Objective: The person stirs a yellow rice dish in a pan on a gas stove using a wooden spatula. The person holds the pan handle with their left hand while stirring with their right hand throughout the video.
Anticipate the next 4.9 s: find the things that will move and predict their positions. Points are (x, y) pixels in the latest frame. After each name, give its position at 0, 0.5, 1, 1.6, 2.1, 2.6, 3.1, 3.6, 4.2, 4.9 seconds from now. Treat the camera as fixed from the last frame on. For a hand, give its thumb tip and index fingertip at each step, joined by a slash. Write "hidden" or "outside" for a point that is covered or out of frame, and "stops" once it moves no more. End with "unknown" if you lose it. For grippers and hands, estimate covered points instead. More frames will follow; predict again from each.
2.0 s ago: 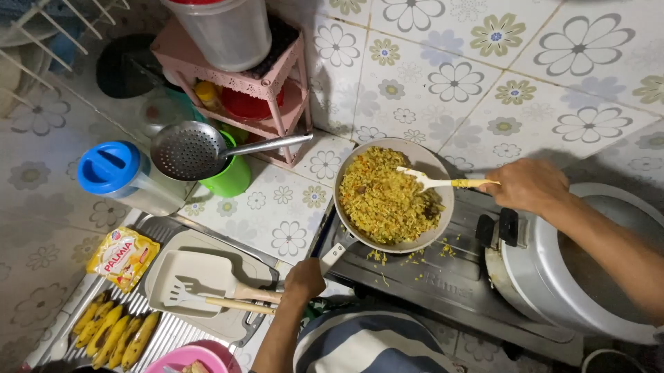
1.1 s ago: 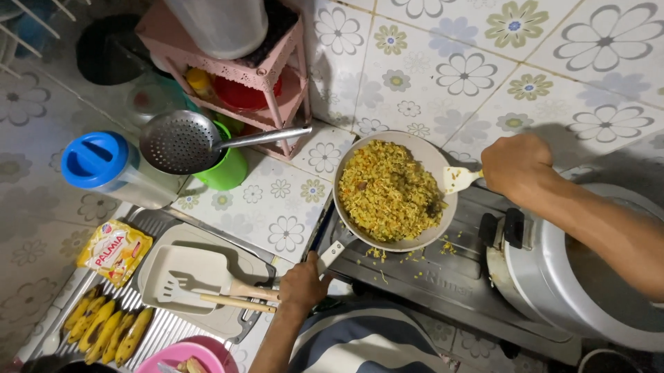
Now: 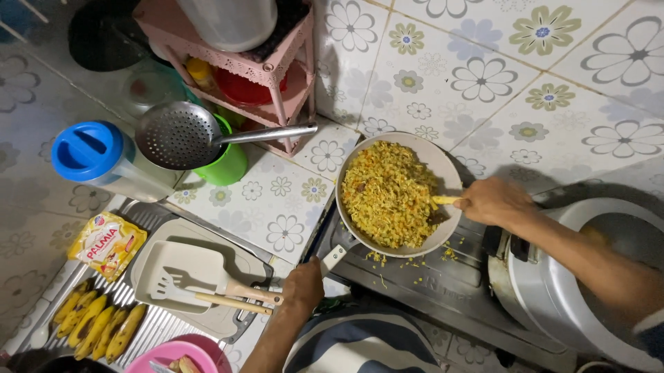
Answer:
white spatula with wooden handle: (446, 200) (461, 196) (464, 192) (480, 195) (457, 182) (441, 182) (468, 186) (477, 190) (484, 197) (486, 178)
right hand: (457, 204)/(462, 206) (492, 206)/(496, 203) (510, 205)/(512, 201) (518, 201)/(546, 218) (496, 188)/(504, 202) (458, 185)/(462, 184) (499, 193)/(502, 187) (523, 203)/(530, 193) (535, 207)/(543, 198) (527, 190)/(558, 208)

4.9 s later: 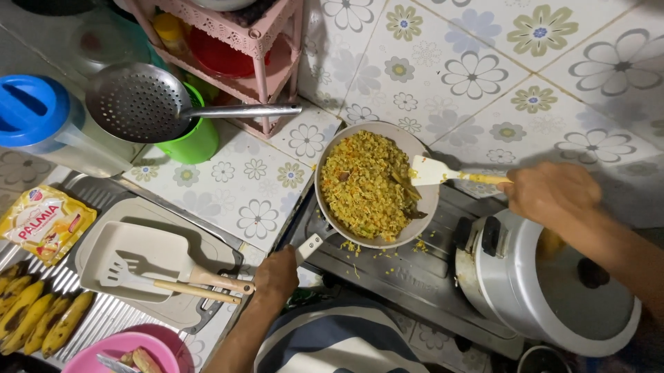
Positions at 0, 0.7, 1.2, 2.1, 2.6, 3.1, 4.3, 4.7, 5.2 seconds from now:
white spatula with wooden handle: (467, 176) (422, 162) (426, 175) (461, 174) (472, 173) (473, 176) (450, 221) (415, 244) (399, 230)
right hand: (504, 190)/(531, 210) (436, 167)/(450, 168) (447, 179)/(446, 171) (506, 187)/(510, 176) (516, 190)/(521, 180) (510, 199)/(522, 192) (477, 206)/(488, 217) (427, 256)/(436, 269) (412, 238)/(412, 251)

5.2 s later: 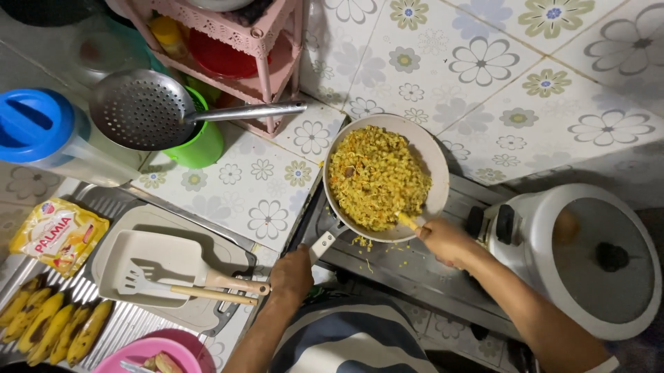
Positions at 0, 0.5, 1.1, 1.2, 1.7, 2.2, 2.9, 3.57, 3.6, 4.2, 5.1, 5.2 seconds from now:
white spatula with wooden handle: (410, 223) (436, 213) (452, 205) (455, 206) (472, 195) (470, 206) (444, 230) (382, 224) (383, 223) (411, 220) (420, 210) (421, 209)
right hand: (423, 230)/(424, 243) (444, 214)/(445, 227) (466, 209)/(461, 224) (470, 208)/(465, 224) (490, 198)/(481, 214) (494, 225)/(489, 220) (483, 222)/(480, 235) (394, 246)/(395, 251) (394, 244)/(395, 251) (427, 229)/(421, 230) (448, 224)/(444, 223) (448, 225)/(446, 225)

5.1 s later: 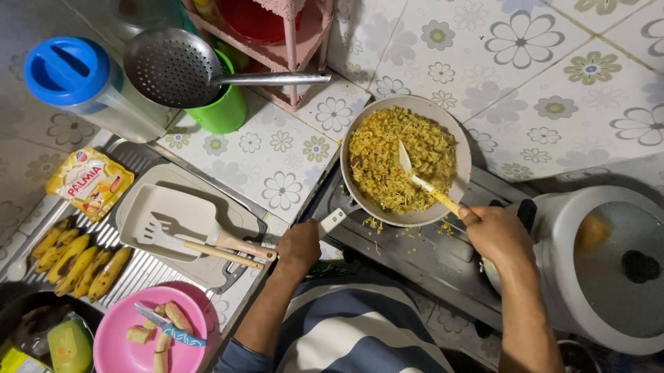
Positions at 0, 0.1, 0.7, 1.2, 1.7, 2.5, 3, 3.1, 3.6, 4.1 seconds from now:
white spatula with wooden handle: (436, 194) (437, 192) (468, 186) (465, 201) (431, 215) (390, 197) (430, 203) (438, 205) (464, 204) (487, 196)
right hand: (464, 210)/(460, 210) (464, 211)/(462, 212) (499, 200)/(499, 211) (505, 206)/(503, 218) (459, 218)/(465, 225) (393, 217)/(395, 228) (446, 221)/(441, 219) (456, 221)/(448, 221) (479, 214)/(494, 238) (506, 210)/(511, 234)

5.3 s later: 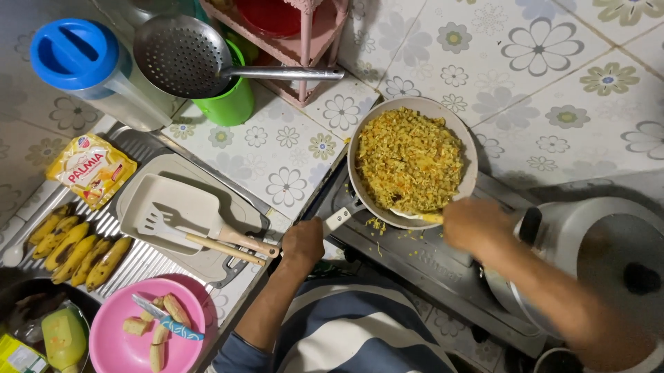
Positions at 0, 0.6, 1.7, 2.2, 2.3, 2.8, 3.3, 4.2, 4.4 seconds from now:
white spatula with wooden handle: (432, 218) (424, 198) (473, 186) (493, 182) (496, 181) (480, 195) (411, 219) (429, 208) (443, 210)
right hand: (448, 237)/(455, 241) (435, 220)/(436, 228) (508, 200)/(504, 200) (528, 196)/(522, 193) (530, 196)/(526, 194) (527, 203)/(522, 210) (433, 239)/(438, 248) (439, 220)/(435, 226) (459, 223)/(453, 235)

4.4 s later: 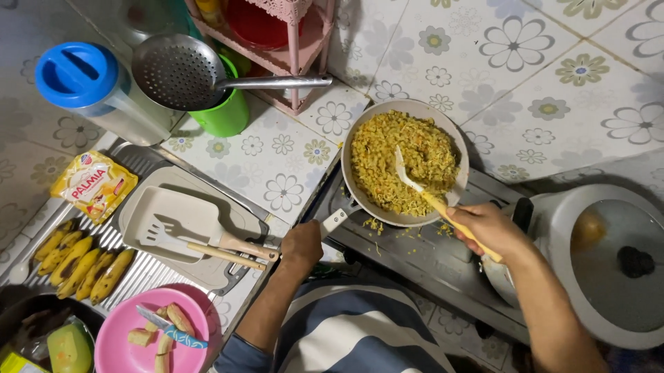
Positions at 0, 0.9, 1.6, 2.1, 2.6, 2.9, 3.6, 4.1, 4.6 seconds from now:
white spatula with wooden handle: (437, 204) (476, 190) (467, 137) (476, 111) (456, 90) (419, 86) (391, 122) (429, 152) (461, 168)
left hand: (313, 243)/(312, 240) (308, 245)/(313, 233) (306, 247)/(313, 233) (301, 237)/(307, 230) (305, 229)/(307, 230) (307, 238)/(307, 235) (306, 237)/(307, 239) stops
right hand: (453, 216)/(448, 228) (510, 218)/(508, 199) (510, 159)/(499, 138) (519, 117)/(521, 118) (479, 90)/(490, 92) (441, 74)/(447, 82) (406, 105)/(416, 112) (473, 145)/(456, 141) (531, 172)/(490, 162)

